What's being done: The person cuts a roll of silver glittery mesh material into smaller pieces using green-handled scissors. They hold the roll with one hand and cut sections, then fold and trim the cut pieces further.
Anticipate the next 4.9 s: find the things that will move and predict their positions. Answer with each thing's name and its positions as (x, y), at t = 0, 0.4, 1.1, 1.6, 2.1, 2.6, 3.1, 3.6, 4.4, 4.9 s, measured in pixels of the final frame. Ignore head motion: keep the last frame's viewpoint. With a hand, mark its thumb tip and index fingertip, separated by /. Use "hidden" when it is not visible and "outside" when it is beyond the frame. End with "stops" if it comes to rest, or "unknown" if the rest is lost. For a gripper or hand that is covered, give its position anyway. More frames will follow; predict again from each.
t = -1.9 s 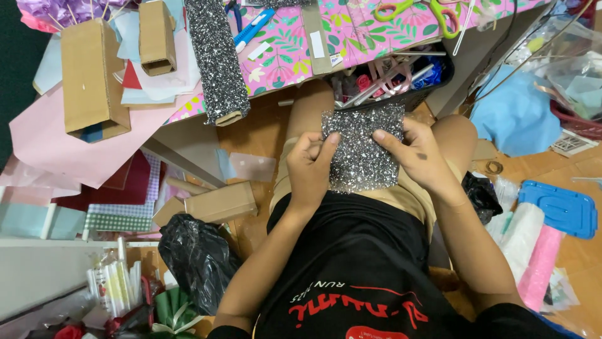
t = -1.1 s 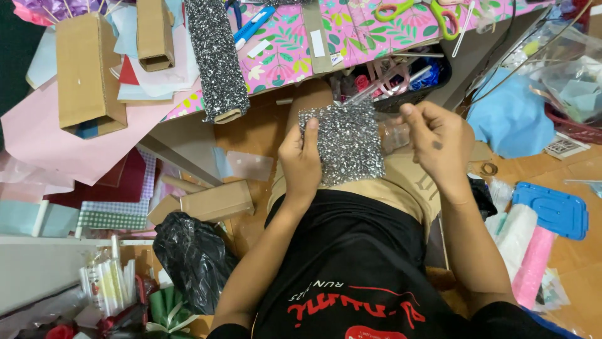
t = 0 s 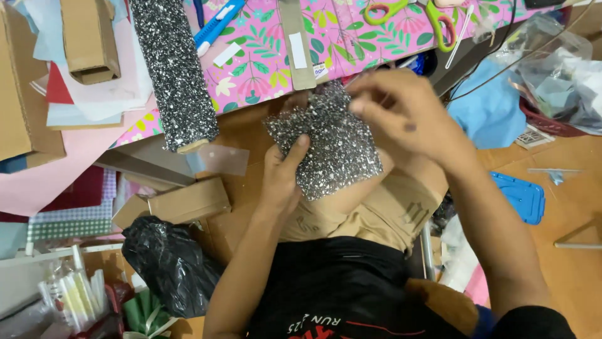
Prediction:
green-handled scissors: (412, 9) (386, 6) (422, 21) (434, 18) (447, 148) (396, 246) (411, 241) (389, 220) (397, 224) (394, 228)
folded piece of glittery mesh: (327, 143) (364, 147) (382, 152) (380, 153) (328, 96) (261, 92) (329, 135) (311, 127) (351, 160) (350, 177)
left hand: (309, 135)/(310, 143) (344, 141)/(337, 156) (362, 143)/(358, 158) (360, 145)/(360, 153) (303, 95)/(281, 77) (225, 106)/(203, 125) (293, 128)/(287, 99) (266, 122)/(252, 180) (320, 149)/(310, 156) (334, 166)/(314, 186)
right hand: (354, 99)/(356, 94) (378, 4)/outside (406, 47)/(441, 7) (428, 20)/(427, 15) (442, 178)/(418, 127) (431, 329)/(362, 233) (460, 333)/(363, 232) (445, 302)/(360, 250) (449, 294)/(369, 247) (431, 293)/(359, 241)

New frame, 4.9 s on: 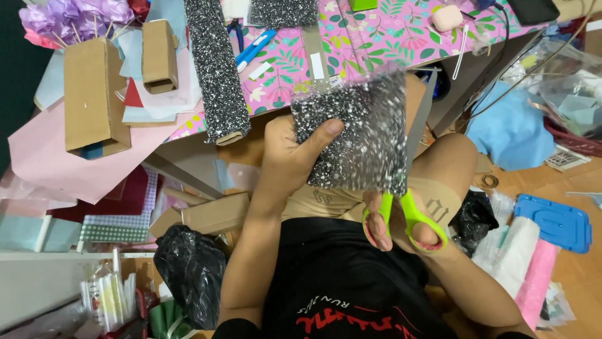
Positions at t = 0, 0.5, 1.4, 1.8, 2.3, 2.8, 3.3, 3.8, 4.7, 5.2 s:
green-handled scissors: (401, 196) (404, 186) (392, 180) (397, 177) (499, 138) (490, 134) (499, 159) (381, 191) (381, 195) (388, 190)
folded piece of glittery mesh: (356, 134) (356, 141) (344, 145) (348, 152) (355, 190) (405, 166) (402, 142) (264, 99) (298, 131) (327, 145)
left hand: (342, 122)/(328, 145) (339, 123)/(325, 145) (333, 142)/(321, 158) (331, 143)/(322, 160) (349, 178)/(320, 184) (360, 177)/(359, 144) (399, 161)/(397, 156) (263, 123)/(272, 124) (286, 142)/(265, 102) (314, 160)/(308, 131)
right hand: (433, 242)/(369, 207) (438, 248)/(379, 214) (419, 230)/(366, 205) (430, 227)/(381, 190) (449, 196)/(449, 141) (437, 169)/(450, 141) (431, 156)/(460, 136) (377, 243)/(351, 208) (400, 256)/(370, 225) (415, 253)/(364, 213)

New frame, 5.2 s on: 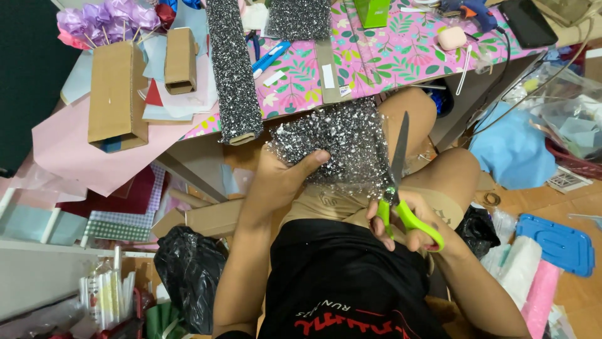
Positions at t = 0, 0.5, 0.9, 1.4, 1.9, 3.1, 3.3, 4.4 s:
green-handled scissors: (391, 194) (397, 196) (453, 155) (368, 60) stops
folded piece of glittery mesh: (336, 147) (345, 162) (341, 158) (309, 137) (326, 145) hidden hidden hidden
stack of glittery mesh pieces: (298, 19) (298, 19) (298, 19) (298, 19) (298, 19) outside (313, 1) outside
left hand: (323, 160)/(319, 133) (341, 161)/(339, 154) (336, 155)/(329, 163) (300, 145)/(306, 141) (319, 153)/(321, 159) (304, 1)/outside (305, 6)/(277, 2) outside
right hand: (416, 251)/(368, 213) (418, 249)/(374, 220) (434, 203)/(413, 170) (395, 82)/(400, 56) (361, 105)/(352, 94) unknown

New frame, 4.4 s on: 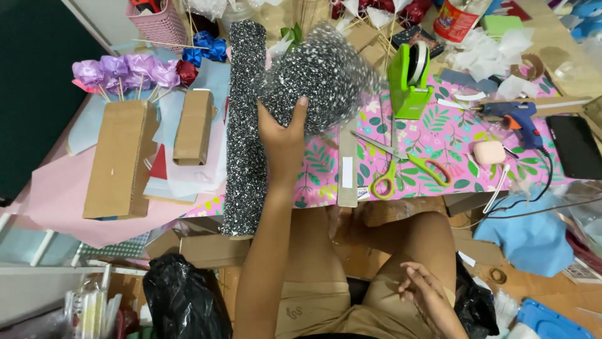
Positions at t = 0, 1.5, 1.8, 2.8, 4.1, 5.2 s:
roll of silver glittery mesh: (245, 132) (245, 132) (245, 132) (245, 132) (245, 132) (336, 188)
stack of glittery mesh pieces: (318, 83) (376, 257) (378, 257) (381, 267) (303, 85) (303, 85)
left hand: (303, 97)/(267, 88) (349, 271)/(348, 253) (346, 268)/(346, 262) (354, 270)/(359, 262) (278, 185)/(273, 169) (329, 331)/(313, 254)
right hand: (411, 270)/(402, 265) (406, 248)/(416, 247) (405, 256)/(419, 258) (404, 274)/(411, 241) (423, 247)/(421, 238) (383, 320)/(389, 282)

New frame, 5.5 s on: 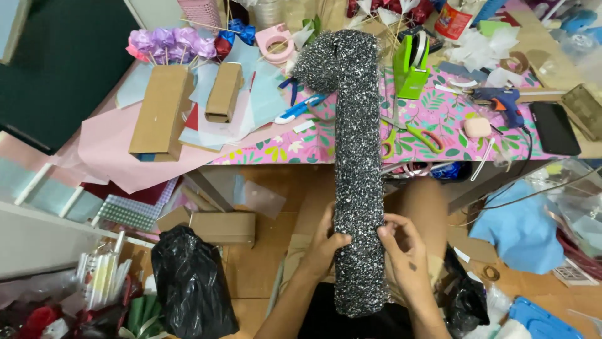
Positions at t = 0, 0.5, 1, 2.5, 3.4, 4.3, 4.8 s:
green-handled scissors: (403, 129) (403, 129) (403, 129) (403, 129) (403, 129) (401, 139) (422, 183)
roll of silver glittery mesh: (359, 174) (344, 174) (330, 165) (312, 179) (291, 171) (291, 185) (260, 133)
left hand: (350, 235)/(351, 203) (349, 221)/(341, 201) (362, 208)/(316, 181) (290, 224)/(290, 211) (281, 219)/(271, 200) (300, 249)/(290, 232) (279, 181)/(263, 163)
right hand: (380, 229)/(381, 219) (377, 211)/(370, 216) (369, 217)/(365, 229) (374, 214)/(370, 221) (315, 124)/(327, 106) (406, 160)/(417, 139) (405, 207)/(414, 180)

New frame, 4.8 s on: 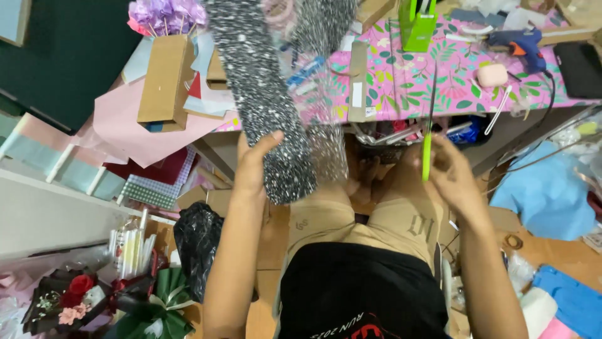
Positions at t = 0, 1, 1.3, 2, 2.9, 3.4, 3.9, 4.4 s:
green-handled scissors: (428, 137) (309, 207) (304, 203) (307, 205) (305, 197) (309, 191) stops
roll of silver glittery mesh: (259, 94) (233, 120) (230, 122) (238, 133) (243, 131) (250, 128) (257, 125) (255, 127)
left hand: (277, 137)/(263, 123) (255, 144)/(242, 135) (256, 144)/(244, 138) (254, 144)/(243, 139) (261, 147)/(253, 142) (268, 142)/(260, 140) (277, 145)/(268, 142) (278, 148)/(268, 145)
right hand: (410, 162)/(419, 135) (309, 233)/(306, 208) (303, 229)/(304, 204) (306, 228)/(307, 204) (303, 221)/(305, 197) (302, 217)/(307, 189) stops

